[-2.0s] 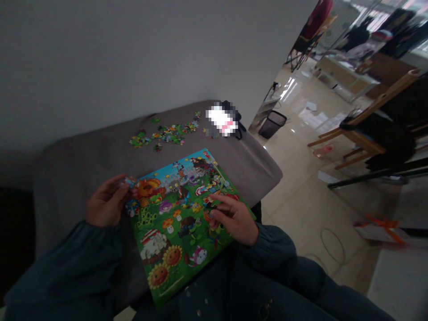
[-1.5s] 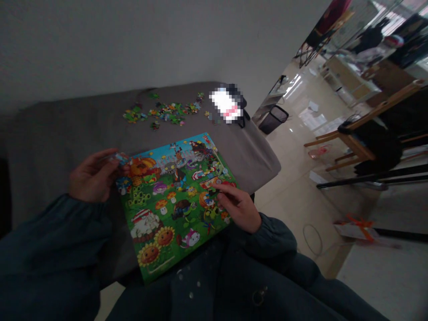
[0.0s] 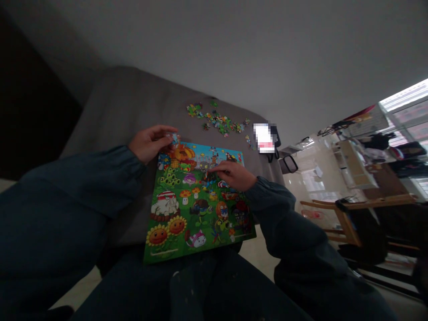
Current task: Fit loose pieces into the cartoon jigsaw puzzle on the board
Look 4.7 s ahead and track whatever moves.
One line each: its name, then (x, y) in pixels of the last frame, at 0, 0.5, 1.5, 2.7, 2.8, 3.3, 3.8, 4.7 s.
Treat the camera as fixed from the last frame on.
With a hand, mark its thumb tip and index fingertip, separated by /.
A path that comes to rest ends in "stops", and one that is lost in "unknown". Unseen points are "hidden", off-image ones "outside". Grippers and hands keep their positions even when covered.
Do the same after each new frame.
right hand: (217, 173)/(207, 173) (217, 175)/(209, 174) (214, 175)/(207, 174) (221, 186)/(216, 173) (220, 186)/(216, 173) (216, 185)/(213, 172) (208, 191)/(206, 177) (210, 189)/(206, 176)

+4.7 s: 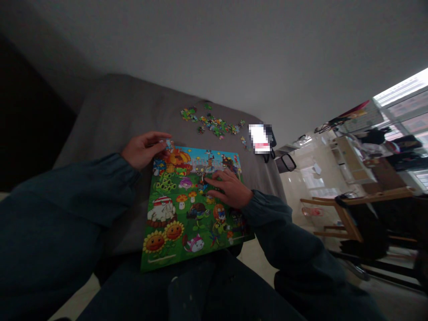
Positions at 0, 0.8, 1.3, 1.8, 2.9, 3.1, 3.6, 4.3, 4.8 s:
right hand: (207, 192)/(203, 180) (209, 196)/(205, 184) (210, 195)/(206, 182) (205, 189)/(206, 179) (204, 185)/(207, 176) (204, 184)/(207, 175) (204, 186)/(207, 177) (207, 180)/(211, 174) (207, 179)/(208, 169)

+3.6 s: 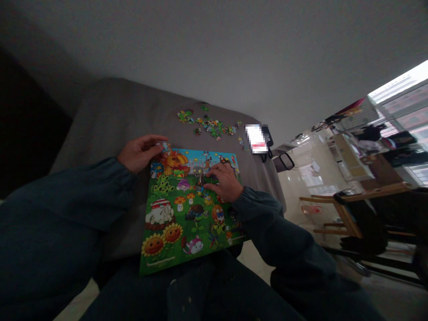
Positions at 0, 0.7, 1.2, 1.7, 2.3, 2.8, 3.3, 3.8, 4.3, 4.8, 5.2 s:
left hand: (165, 147)/(167, 141) (166, 147)/(168, 141) (166, 147)/(168, 141) (167, 148)/(167, 144) (159, 145)/(161, 144) (156, 143)/(158, 141) (162, 143)/(159, 140) stops
right hand: (203, 187)/(205, 178) (205, 181)/(209, 175) (205, 181)/(206, 171) (205, 183)/(203, 172) (203, 184)/(202, 175) (204, 180)/(201, 173) (202, 182)/(202, 176) (204, 179)/(201, 177) (201, 179)/(202, 176) stops

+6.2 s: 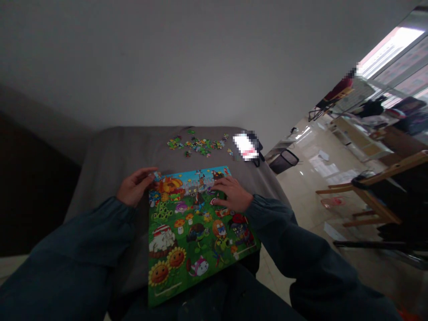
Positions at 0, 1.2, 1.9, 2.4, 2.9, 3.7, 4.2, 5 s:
light blue and grey puzzle piece: (157, 176) (158, 176) (158, 175) (158, 176) (158, 175) (159, 176) (158, 178) (165, 191)
left hand: (155, 172)/(156, 170) (156, 172)/(156, 170) (159, 175)/(157, 171) (159, 175)/(157, 171) (159, 174)/(157, 171) (159, 176)/(158, 171) (157, 176)/(160, 173) (164, 196)/(166, 182)
right hand: (213, 202)/(210, 190) (205, 204)/(203, 192) (205, 217)/(202, 199) (204, 217)/(202, 199) (205, 217)/(202, 200) (216, 206)/(212, 193) (224, 205)/(216, 195) (250, 187)/(245, 186)

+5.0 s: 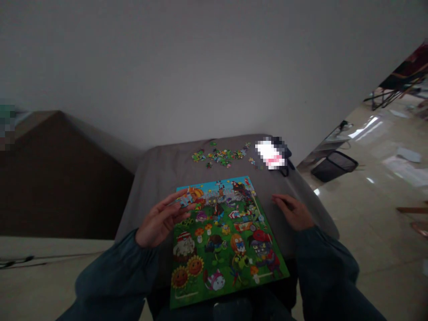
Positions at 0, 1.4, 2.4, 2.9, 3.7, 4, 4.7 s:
light blue and grey puzzle piece: (185, 201) (225, 187) (227, 190) (233, 193) hidden hidden hidden
left hand: (182, 205)/(187, 192) (229, 191)/(224, 182) (228, 189)/(224, 193) (231, 208)/(233, 199) (229, 202)/(231, 193) (227, 198)/(232, 191) (224, 199)/(229, 193)

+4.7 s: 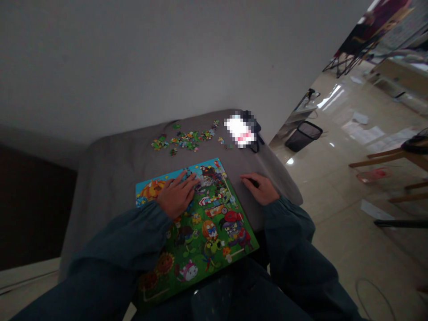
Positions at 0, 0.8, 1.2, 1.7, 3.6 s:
green patterned puzzle piece: hidden hidden (200, 147) (211, 183) (209, 190)
right hand: (243, 180)/(238, 179) (211, 159)/(207, 153) (195, 150)/(196, 145) (214, 187)/(210, 186) (213, 194)/(210, 193)

